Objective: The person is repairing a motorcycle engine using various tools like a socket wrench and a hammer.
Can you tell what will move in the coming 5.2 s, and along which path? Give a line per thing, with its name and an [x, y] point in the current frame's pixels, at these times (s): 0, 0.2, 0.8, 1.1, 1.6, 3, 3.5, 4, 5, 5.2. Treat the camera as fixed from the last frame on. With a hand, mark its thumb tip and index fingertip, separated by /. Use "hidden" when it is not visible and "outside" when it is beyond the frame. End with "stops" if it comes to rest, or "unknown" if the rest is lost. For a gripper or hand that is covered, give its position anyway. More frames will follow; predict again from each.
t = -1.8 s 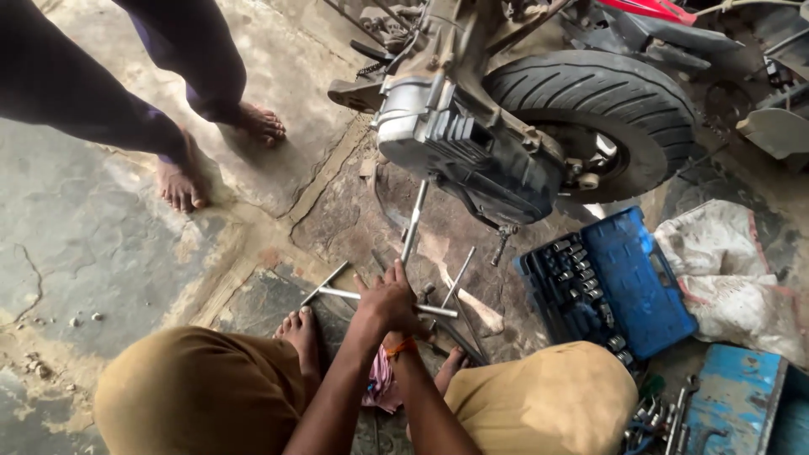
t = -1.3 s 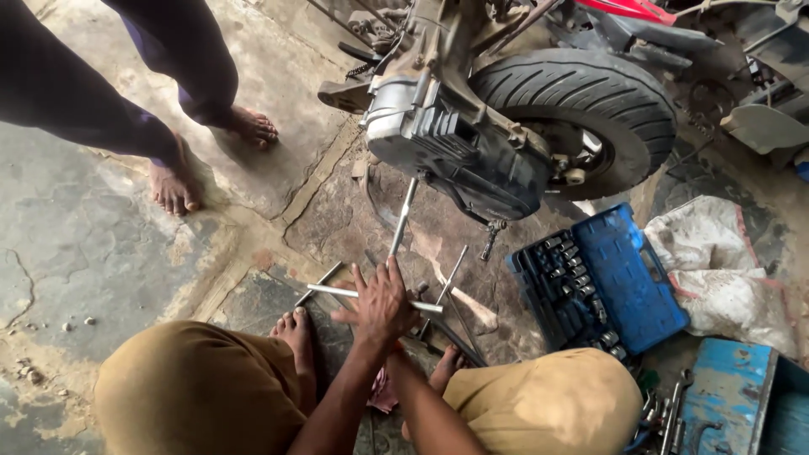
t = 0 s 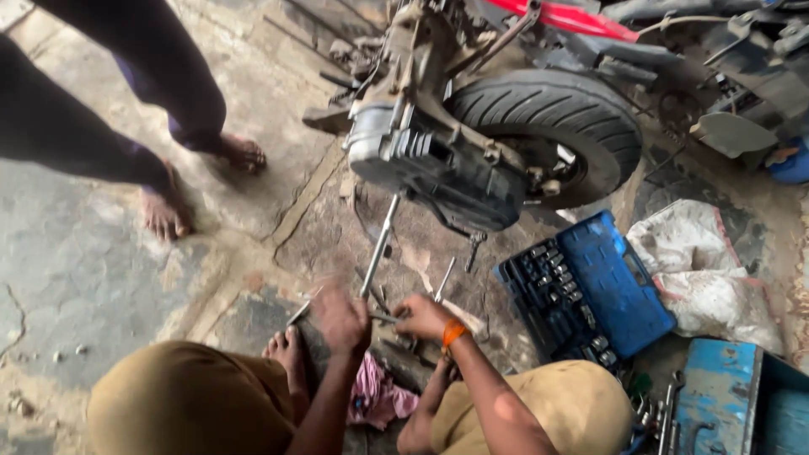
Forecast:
left hand: [353, 299]/[323, 290] [379, 320]/[356, 278] [359, 300]/[376, 298] [349, 293]/[378, 289] [381, 315]/[353, 280] [373, 321]/[343, 282] [335, 303]/[359, 303] [333, 310]/[304, 311] [332, 314]/[314, 317] [370, 316]/[350, 299]
right hand: [398, 334]/[395, 321] [402, 332]/[396, 323] [391, 307]/[383, 312] [394, 323]/[397, 334] [388, 324]/[387, 316] [385, 336]/[391, 335] [397, 319]/[395, 326] [384, 333]/[383, 322] [386, 339]/[384, 326] [372, 324]/[372, 320]

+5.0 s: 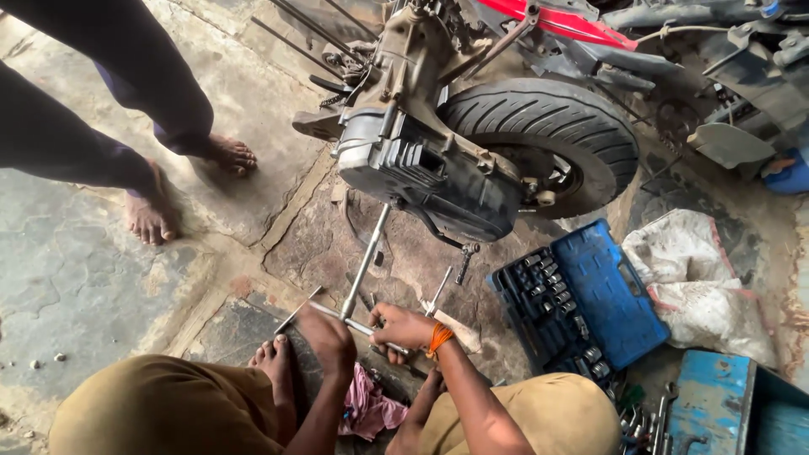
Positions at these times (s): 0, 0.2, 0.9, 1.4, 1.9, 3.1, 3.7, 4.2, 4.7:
left hand: [320, 313]/[303, 315] [359, 315]/[338, 298] [346, 308]/[374, 307] [358, 322]/[353, 299] [342, 299]/[354, 297] [347, 301]/[358, 313] [354, 293]/[363, 302] [326, 311]/[377, 297] [300, 296]/[292, 294]
right hand: [374, 339]/[373, 326] [360, 324]/[360, 320] [365, 325]/[368, 326] [380, 333]/[371, 314] [406, 305]/[397, 286] [377, 299]/[363, 295] [373, 334]/[375, 334] [376, 277]/[365, 288] [362, 273]/[365, 281]

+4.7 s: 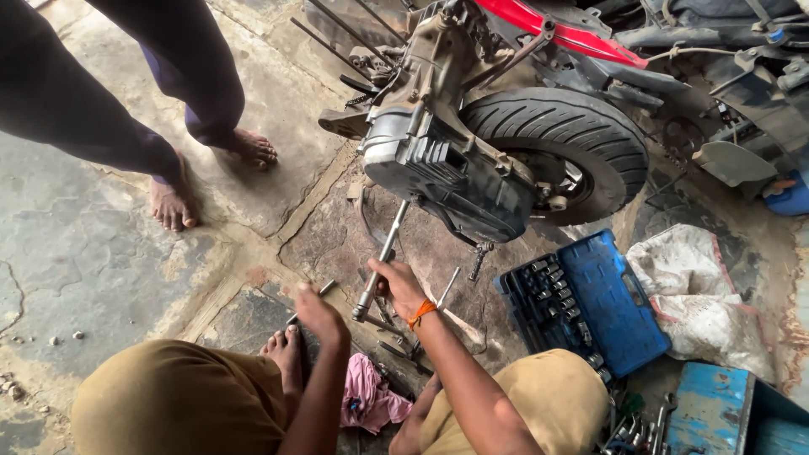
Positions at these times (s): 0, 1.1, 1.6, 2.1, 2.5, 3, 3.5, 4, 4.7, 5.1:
large chrome T-handle socket wrench: [382, 259] [373, 323] [354, 369] [363, 373] [363, 371] [360, 374] [359, 379] [360, 390] [364, 391] [361, 384]
left hand: [311, 281]/[303, 279] [342, 259]/[350, 268] [359, 221]/[368, 227] [401, 196]/[403, 197] [403, 181]/[414, 185] [403, 179]/[412, 183] [404, 187]/[412, 191] [402, 191]/[410, 201] [398, 203]/[403, 204] [396, 222]/[401, 228]
right hand: [372, 264]/[374, 273] [368, 321]/[366, 336] [356, 380]/[364, 383] [366, 353]/[371, 354] [362, 346]/[364, 346] [358, 350]/[357, 349] [360, 358]/[356, 354] [353, 360]/[359, 360] [352, 356]/[357, 353] [357, 351]/[358, 350]

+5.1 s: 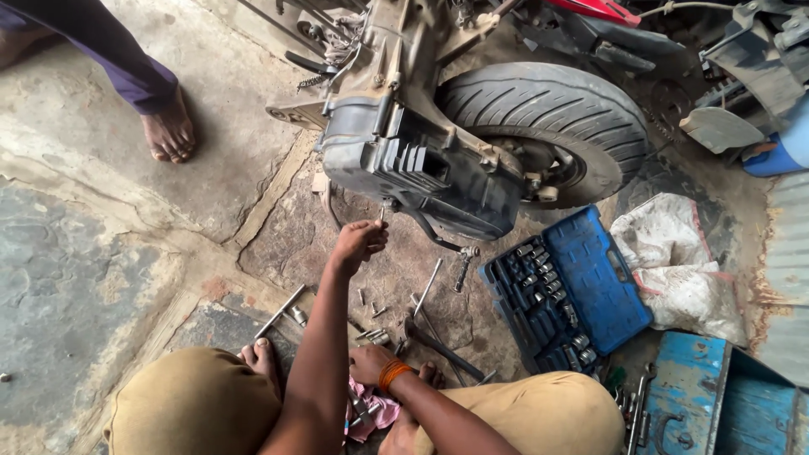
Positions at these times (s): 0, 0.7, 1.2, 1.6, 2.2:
large chrome T-handle socket wrench: [355, 398] [344, 385] [380, 415] stops
long steel bolt: [382, 216] [345, 312] hidden hidden hidden
left hand: [377, 222]/[383, 226] [345, 296]/[343, 301] [343, 253]/[336, 262] [332, 190]/[318, 183] [413, 190]/[357, 118]
right hand: [348, 363]/[349, 360] [354, 361]/[356, 362] [385, 324]/[381, 306] [449, 260]/[466, 261] [440, 257]/[444, 260]

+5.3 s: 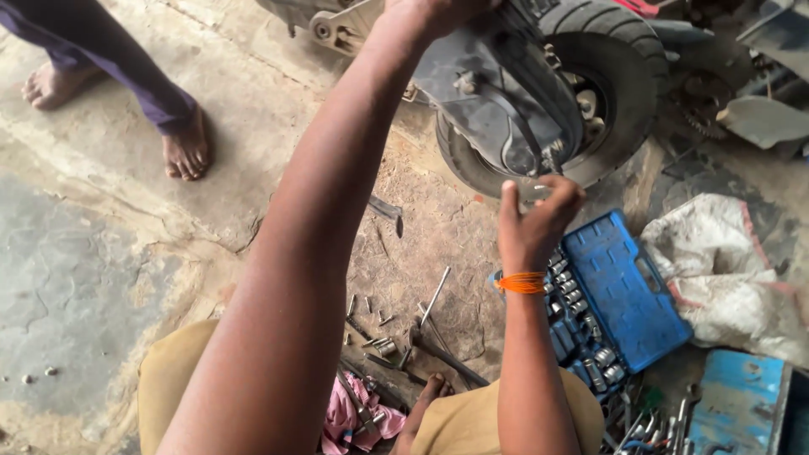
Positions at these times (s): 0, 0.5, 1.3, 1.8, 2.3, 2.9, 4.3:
thin T-handle wrench with dark crossbar: [434, 298] [434, 298] [434, 298] [434, 298] [434, 298] [436, 294] [293, 362]
scooter engine with rear wheel: hidden [491, 56] [488, 98] [459, 147] [413, 139] stops
right hand: [509, 187]/[544, 180] [517, 183]/[543, 160] [533, 204]/[544, 192] [490, 256]/[509, 236] [393, 371]/[407, 354] [419, 357]/[420, 343] [301, 348]/[325, 338]

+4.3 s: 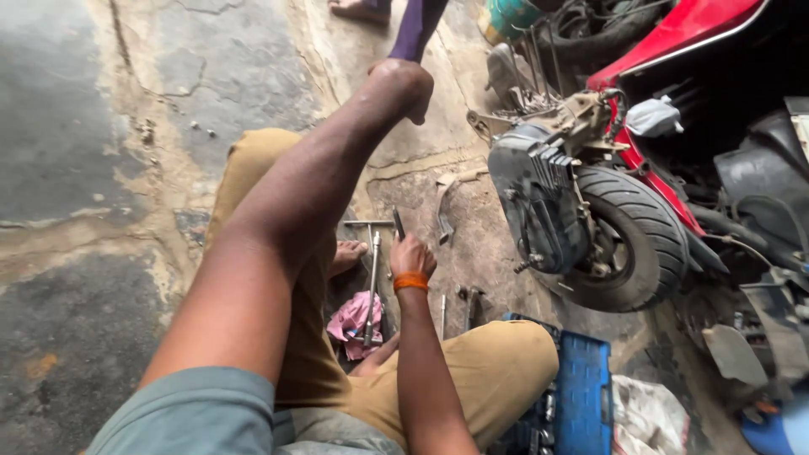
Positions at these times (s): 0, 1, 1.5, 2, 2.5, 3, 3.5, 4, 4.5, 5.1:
thin T-handle wrench with dark crossbar: [401, 231] [430, 191] [454, 165] [458, 165] [454, 176] [457, 177] [458, 175] [461, 159] [456, 165] [463, 166]
left hand: [421, 123]/[413, 97] [436, 160]/[431, 150] [477, 169]/[477, 169] [492, 180]/[493, 188] [487, 187]/[488, 190] [491, 181]/[493, 186] [494, 177]/[492, 183] [492, 153]/[498, 155] [491, 155]/[492, 159] [491, 164]/[502, 166]
right hand: [397, 234]/[406, 244] [431, 218]/[425, 214] [425, 196]/[421, 194] [422, 190]/[420, 186] [422, 198]/[422, 194] [423, 205]/[422, 199] [417, 209]/[415, 203] [418, 200]/[416, 194] [418, 201]/[415, 195] [425, 201]/[422, 196]

